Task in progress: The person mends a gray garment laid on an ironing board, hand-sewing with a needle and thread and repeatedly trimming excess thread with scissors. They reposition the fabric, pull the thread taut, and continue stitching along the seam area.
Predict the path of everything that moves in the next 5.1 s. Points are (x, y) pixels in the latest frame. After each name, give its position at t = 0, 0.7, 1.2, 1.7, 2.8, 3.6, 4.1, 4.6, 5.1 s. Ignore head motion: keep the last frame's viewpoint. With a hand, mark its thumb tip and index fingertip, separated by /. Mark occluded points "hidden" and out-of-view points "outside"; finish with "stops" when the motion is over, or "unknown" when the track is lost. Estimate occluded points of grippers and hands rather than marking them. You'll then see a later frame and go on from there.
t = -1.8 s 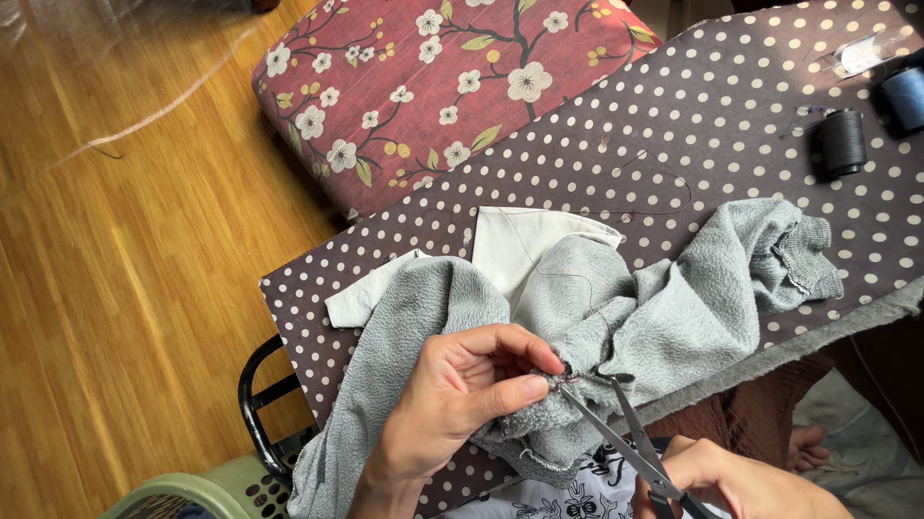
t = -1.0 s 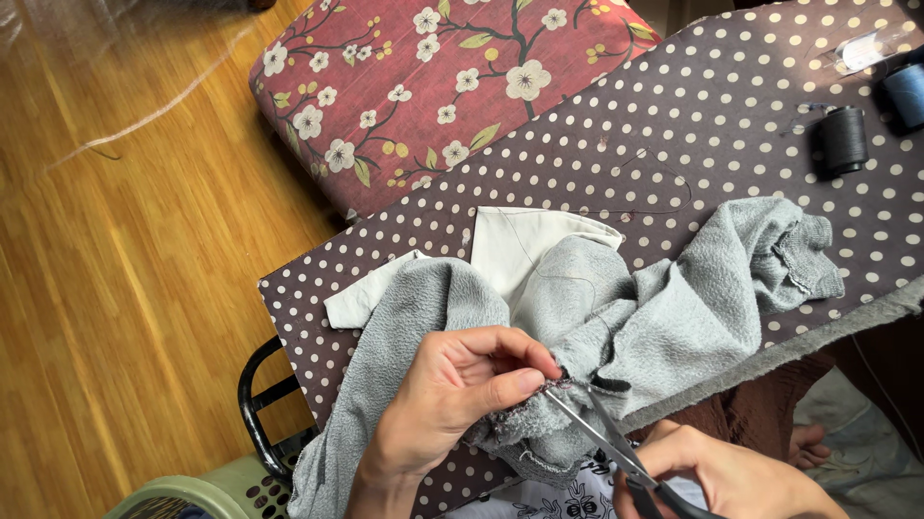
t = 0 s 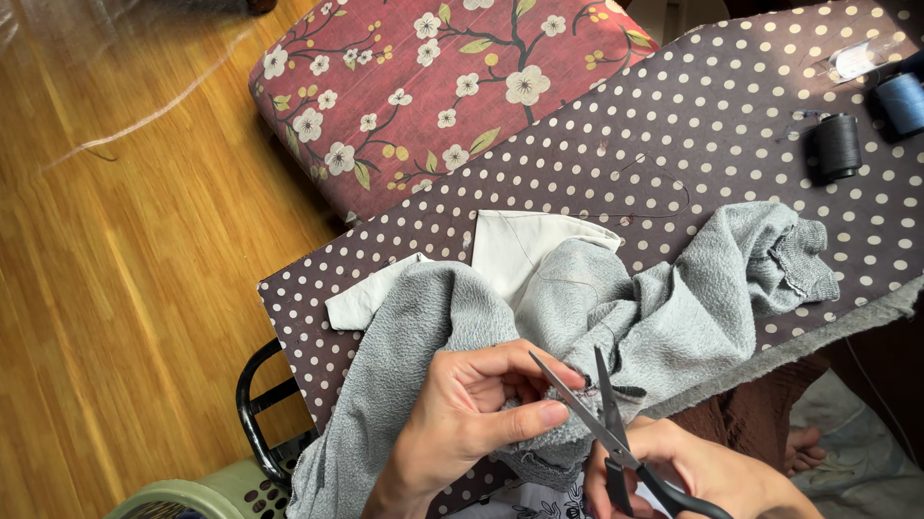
scissors with black and red handles: (619, 448) (623, 457) (635, 465) (639, 467) (632, 460) (637, 455) (740, 414) (709, 404) (723, 363)
left hand: (560, 413)/(573, 384) (561, 418)/(574, 390) (546, 392)/(562, 370) (540, 392)/(556, 366) (536, 385)/(552, 365) (546, 398)/(559, 371) (557, 416)/(561, 380) (573, 421)/(573, 387) (565, 421)/(574, 395)
right hand: outside/(613, 514) (617, 503)/(609, 479) outside/(628, 516) outside/(634, 515) outside/(625, 509) (666, 506)/(636, 514) (619, 428)/(640, 398) (596, 402)/(623, 367) (617, 412)/(633, 370)

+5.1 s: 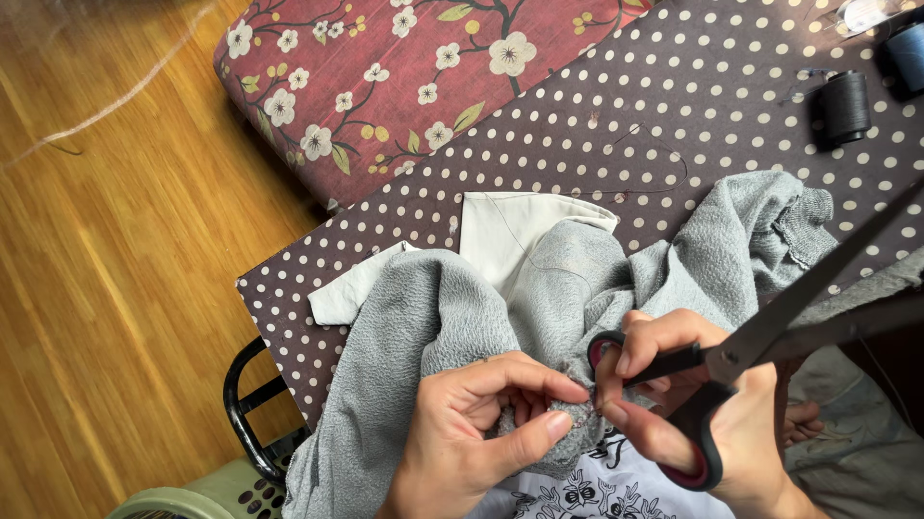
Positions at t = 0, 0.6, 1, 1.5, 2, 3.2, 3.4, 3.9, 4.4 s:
scissors with black and red handles: (731, 358) (781, 318) (717, 160) (685, 125) (767, 262) (758, 413) (711, 413) (701, 397) (728, 390)
left hand: (561, 426)/(570, 397) (542, 394)/(547, 382) (547, 409)/(555, 390) (546, 405)/(552, 386) (553, 398)/(557, 378) (568, 399)/(566, 358) (572, 400)/(570, 365) (577, 392)/(570, 376) (609, 435)/(597, 417)
right hand: (616, 412)/(632, 368) (652, 389)/(670, 344) (649, 212)/(671, 184) (659, 169)/(677, 144) (665, 302)/(681, 259) (623, 428)/(650, 387) (597, 421)/(617, 388) (612, 437)/(625, 395) (618, 438)/(643, 384)

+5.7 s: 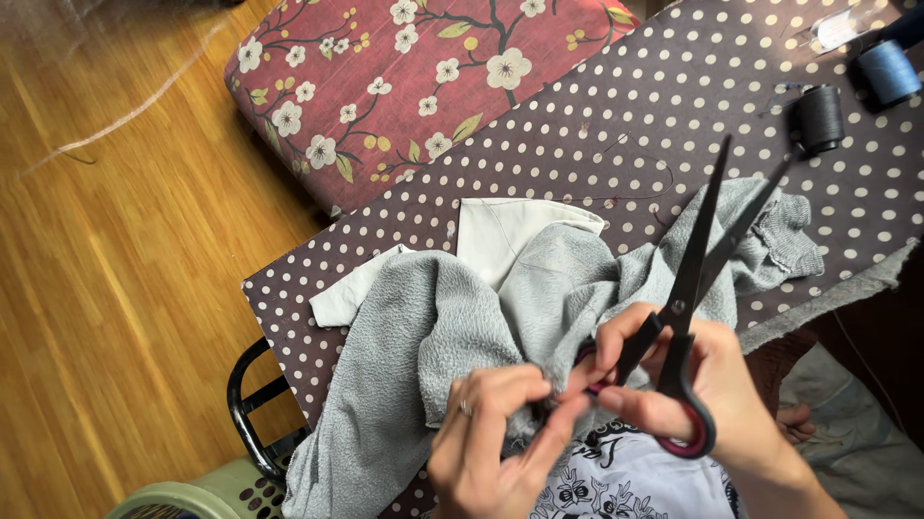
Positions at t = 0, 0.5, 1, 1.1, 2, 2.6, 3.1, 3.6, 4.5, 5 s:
scissors with black and red handles: (679, 308) (671, 306) (710, 298) (710, 302) (658, 450) (654, 449) (654, 447) (656, 435) (643, 436) (647, 438)
left hand: (577, 394)/(536, 384) (543, 393)/(535, 370) (565, 397)/(553, 388) (574, 403)/(561, 391) (538, 375)/(531, 365) (533, 374)/(529, 362) (535, 377)/(528, 362) (525, 370)/(517, 360) (529, 375)/(525, 367) (528, 368)/(521, 357)
right hand: (600, 396)/(602, 365) (590, 380)/(600, 337) (613, 375)/(628, 330) (611, 380)/(629, 332) (648, 419)/(645, 392) (597, 367)/(611, 363) (596, 368)/(616, 366) (649, 415)/(652, 419) (658, 502)/(645, 487) (669, 496)/(646, 474)

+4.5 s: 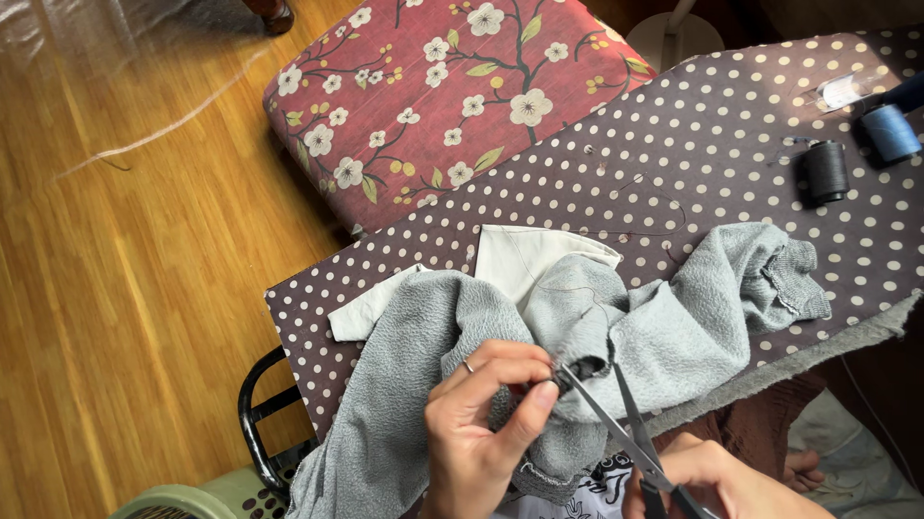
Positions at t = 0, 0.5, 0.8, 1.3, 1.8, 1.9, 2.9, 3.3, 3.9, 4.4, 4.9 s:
scissors with black and red handles: (650, 464) (653, 469) (651, 466) (661, 480) (646, 470) (646, 470) (645, 470) (641, 463) (664, 482) (654, 476) (656, 478)
right hand: outside/(650, 517) outside/(651, 506) outside/(653, 518) outside outside outside outside outside/(654, 517) outside outside outside

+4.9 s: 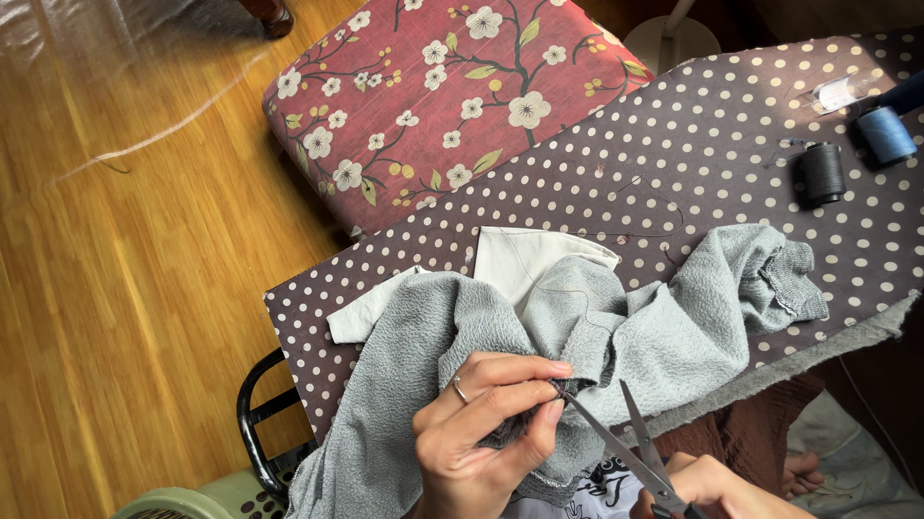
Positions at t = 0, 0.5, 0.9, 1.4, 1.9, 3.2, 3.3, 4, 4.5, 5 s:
scissors with black and red handles: (655, 476) (643, 468) (729, 435) (638, 352) (680, 306) (691, 328) (694, 322) (692, 316) (698, 314) (691, 310)
gray garment with white pockets: (557, 352) (557, 354) (559, 351) (549, 361) (538, 359) (542, 342) (545, 344) (548, 349) (548, 359) (547, 360)
left hand: (555, 401)/(552, 390) (577, 424)/(578, 417) (570, 405)/(564, 396) (543, 390)/(537, 377) (547, 413)/(538, 402) (568, 401)/(554, 393) (548, 412)/(539, 408) (581, 415)/(564, 401) (521, 445)/(525, 420) (551, 426)/(537, 428)
right hand: outside (661, 506)/(657, 518) (630, 451)/(661, 415) (567, 391)/(576, 355) (592, 391)/(596, 343) (603, 408)/(616, 362) (604, 407)/(616, 358) (607, 398)/(619, 354) stops

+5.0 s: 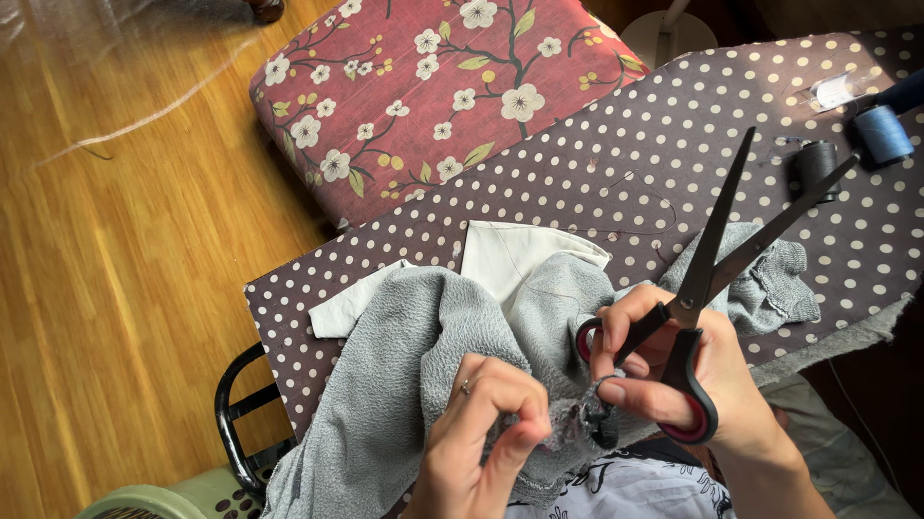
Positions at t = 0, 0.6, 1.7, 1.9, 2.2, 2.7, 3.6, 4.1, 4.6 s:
scissors with black and red handles: (686, 306) (682, 296) (734, 297) (733, 298) (724, 314) (714, 365) (699, 346) (708, 312) (701, 343)
gray garment with white pockets: (539, 355) (540, 355) (554, 334) (553, 340) (547, 338) (551, 343) stops
left hand: (541, 423)/(527, 424) (577, 410)/(543, 402) (614, 232)/(610, 218) (632, 380)/(602, 355) (593, 413)/(584, 398) (586, 418)/(573, 399) (571, 406)/(562, 396) stops
right hand: (604, 394)/(615, 346) (609, 386)/(613, 344) (648, 374)/(654, 330) (642, 374)/(649, 328) (624, 373)/(639, 323) (607, 411)/(631, 364) (606, 402)/(621, 356) (618, 389)/(626, 338) (610, 406)/(624, 357)

